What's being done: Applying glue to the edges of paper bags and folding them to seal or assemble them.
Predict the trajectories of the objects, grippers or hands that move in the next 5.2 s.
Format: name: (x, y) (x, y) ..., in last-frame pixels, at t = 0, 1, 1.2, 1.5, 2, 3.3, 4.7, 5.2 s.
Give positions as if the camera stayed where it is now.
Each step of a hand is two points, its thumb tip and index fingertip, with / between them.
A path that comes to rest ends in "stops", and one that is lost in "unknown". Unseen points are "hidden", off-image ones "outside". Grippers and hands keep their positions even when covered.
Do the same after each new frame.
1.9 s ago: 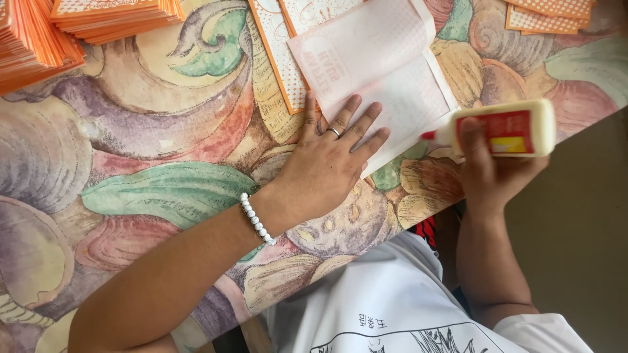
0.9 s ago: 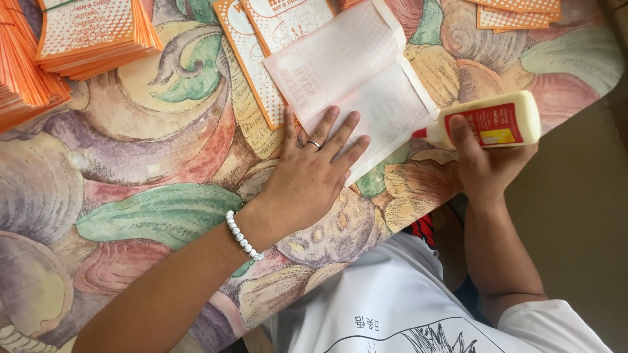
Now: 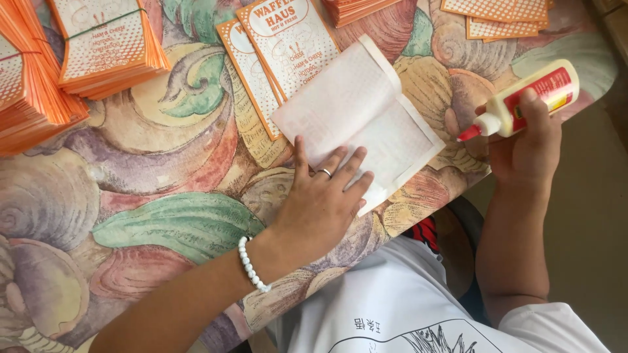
orange and white paper bag: (358, 124) (368, 158) (358, 166) (344, 198) (368, 190) (336, 125) (316, 110) (356, 129)
left hand: (360, 200)/(368, 175) (363, 214)/(345, 209) (254, 119)/(262, 126) (315, 144)/(345, 163) (332, 174)/(339, 174) (289, 139)/(298, 121) (222, 110)/(241, 82) (299, 133)/(291, 141)
right hand: (524, 91)/(514, 96) (392, 134)/(386, 104) (404, 156)/(406, 117) (372, 191)/(378, 179) (445, 187)/(391, 129) (382, 113)/(418, 33) (367, 132)/(383, 54) (408, 105)/(454, 23)

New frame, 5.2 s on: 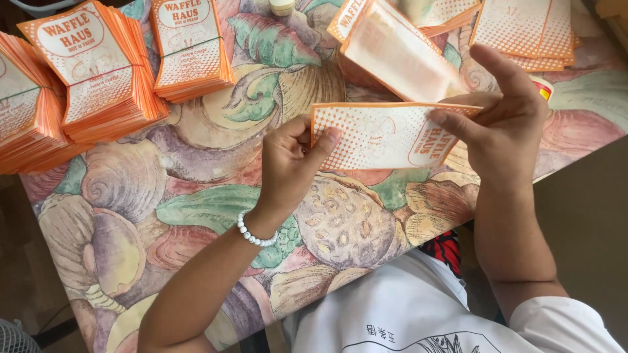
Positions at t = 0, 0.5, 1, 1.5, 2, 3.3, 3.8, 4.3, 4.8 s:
orange and white paper bag: (385, 135) (387, 138) (387, 137) (393, 162) (378, 169) (387, 172) (389, 182) (387, 189) (392, 191)
small stack of Waffle Haus paper bags: (397, 51) (397, 51) (397, 51) (397, 51) (397, 51) (478, 57) (465, 81) (466, 90) (358, 56)
left hand: (337, 133)/(329, 141) (327, 125)/(331, 122) (324, 123)/(329, 127) (351, 178)/(353, 144) (359, 198)/(354, 157) (344, 191)/(346, 164) (346, 196)/(344, 179) (341, 202)/(344, 183) (351, 175)/(330, 149)
right hand: (433, 119)/(476, 52) (432, 113)/(482, 46) (433, 109)/(479, 45) (409, 123)/(403, 109) (393, 144)/(382, 141) outside/(519, 9) (464, 88)/(442, 49) (462, 89)/(448, 60) (364, 52)/(361, 31)

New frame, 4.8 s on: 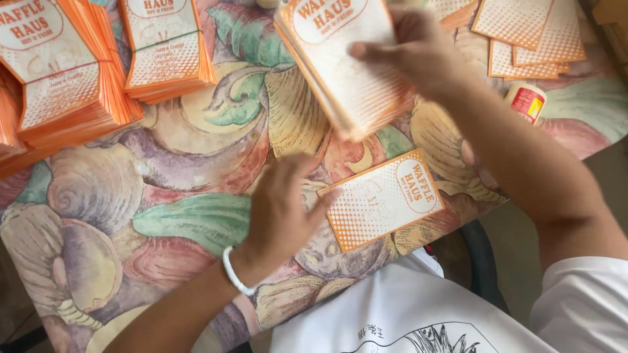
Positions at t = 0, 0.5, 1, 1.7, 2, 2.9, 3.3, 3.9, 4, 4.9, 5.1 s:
orange and white paper bag: (381, 200) (377, 197) (379, 202) (541, 14) stops
small stack of Waffle Haus paper bags: (348, 61) (302, 64) (308, 67) (326, 93) (317, 75) (332, 77) (325, 83) (326, 87) (327, 91) (331, 80) (337, 77)
left hand: (339, 189)/(318, 159) (300, 88)/(298, 86) (301, 90)/(297, 82) (309, 107)/(276, 63) (315, 98)/(271, 59) (328, 103)/(309, 77) (330, 103)/(313, 89) (318, 99)/(263, 57) (314, 98)/(277, 59) (309, 101)/(301, 73) (311, 90)/(275, 56)
right hand: (355, 55)/(353, 31) (387, 147)/(381, 88) (390, 171)/(392, 160) (434, 33)/(446, 35) (356, 110)/(368, 64) (386, 90)/(388, 67) (354, 143)/(350, 132) (356, 162)/(366, 113) (349, 165)/(361, 106) (339, 137)/(339, 98) (373, 98)/(366, 101)

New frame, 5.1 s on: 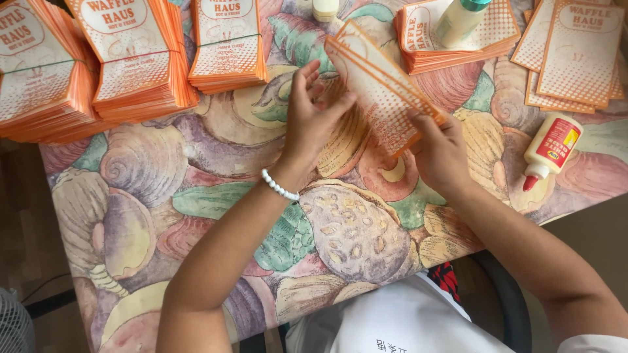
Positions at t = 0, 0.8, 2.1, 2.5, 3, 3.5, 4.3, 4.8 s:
white glue bottle with red tip: (552, 146) (552, 146) (552, 146) (552, 146) (552, 146) (546, 142) (497, 188) (416, 185)
small stack of Waffle Haus paper bags: (383, 90) (370, 90) (371, 138) (366, 147) (358, 74) stops
orange and white paper bag: hidden (376, 84) (394, 91) (403, 105) (392, 115) (396, 116) (397, 122) (393, 123)
left hand: (356, 100)/(324, 67) (359, 103)/(328, 72) (383, 159)/(378, 113) (367, 136)/(372, 128) (352, 164)/(349, 150) (360, 176)/(378, 158) (368, 181)/(385, 157) (371, 185)/(385, 157)
right hand: (411, 114)/(404, 117) (413, 101)/(414, 89) (404, 132)/(399, 130) (386, 166)/(404, 109) (422, 145)/(413, 127) (530, 129)/(555, 123) (480, 176)/(523, 165) (387, 199)/(400, 171)

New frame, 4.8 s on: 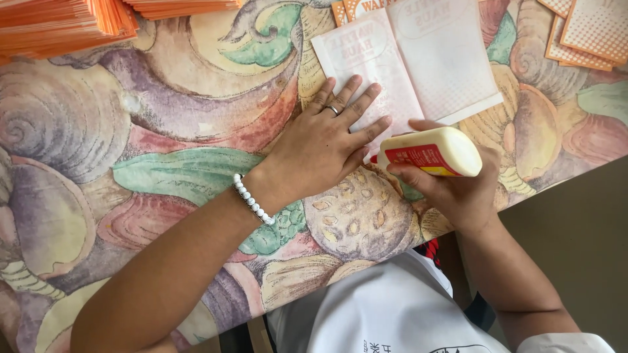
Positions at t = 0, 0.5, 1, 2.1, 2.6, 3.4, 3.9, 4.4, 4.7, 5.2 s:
white glue bottle with red tip: (429, 152) (422, 161) (431, 154) (446, 151) (461, 143) (583, 112) (527, 132) (466, 156) (475, 151) (480, 148)
orange and white paper bag: (407, 74) (406, 75) (412, 75) (415, 74) (414, 73) (378, 81) (383, 72) (379, 83) stops
left hand: (375, 151)/(391, 118) (374, 151)/(389, 118) (372, 151)/(389, 118) (373, 148)/(392, 118) (372, 149)/(391, 120) (350, 149)/(384, 134) (379, 146)/(404, 135) (366, 160)/(393, 143) (361, 170)/(394, 144) (363, 170)/(390, 139)
right hand: (395, 169)/(412, 136) (398, 160)/(416, 141) (406, 153)/(422, 151) (422, 143)/(432, 145) (436, 133)/(444, 143) (580, 96)/(575, 103) (489, 125)/(506, 116) (424, 153)/(438, 148) (432, 146)/(451, 146) (437, 139)/(448, 143)

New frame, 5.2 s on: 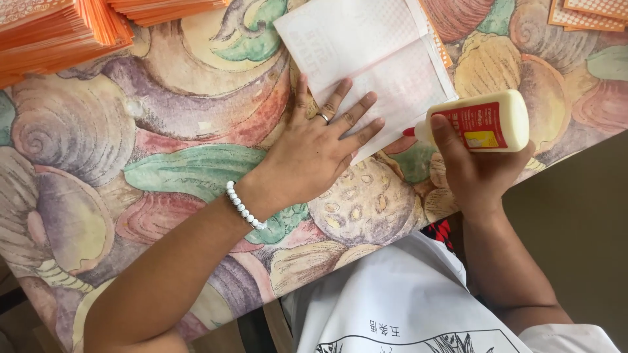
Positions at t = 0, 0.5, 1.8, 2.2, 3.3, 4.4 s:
white glue bottle with red tip: (474, 124) (497, 114) (539, 93) (553, 87) (562, 41) (562, 41)
orange and white paper bag: (365, 67) (365, 67) (367, 70) (367, 69) (399, 89) (400, 149)
left hand: (359, 155)/(385, 122) (358, 155)/(385, 121) (355, 157)/(385, 121) (356, 159)/(385, 121) (365, 154)/(361, 142) (380, 116)/(380, 110)
right hand: (431, 118)/(443, 121) (455, 102)/(469, 115) (493, 82)/(514, 86) (503, 75)/(524, 76) (424, 85)/(433, 38) (439, 108)/(411, 40)

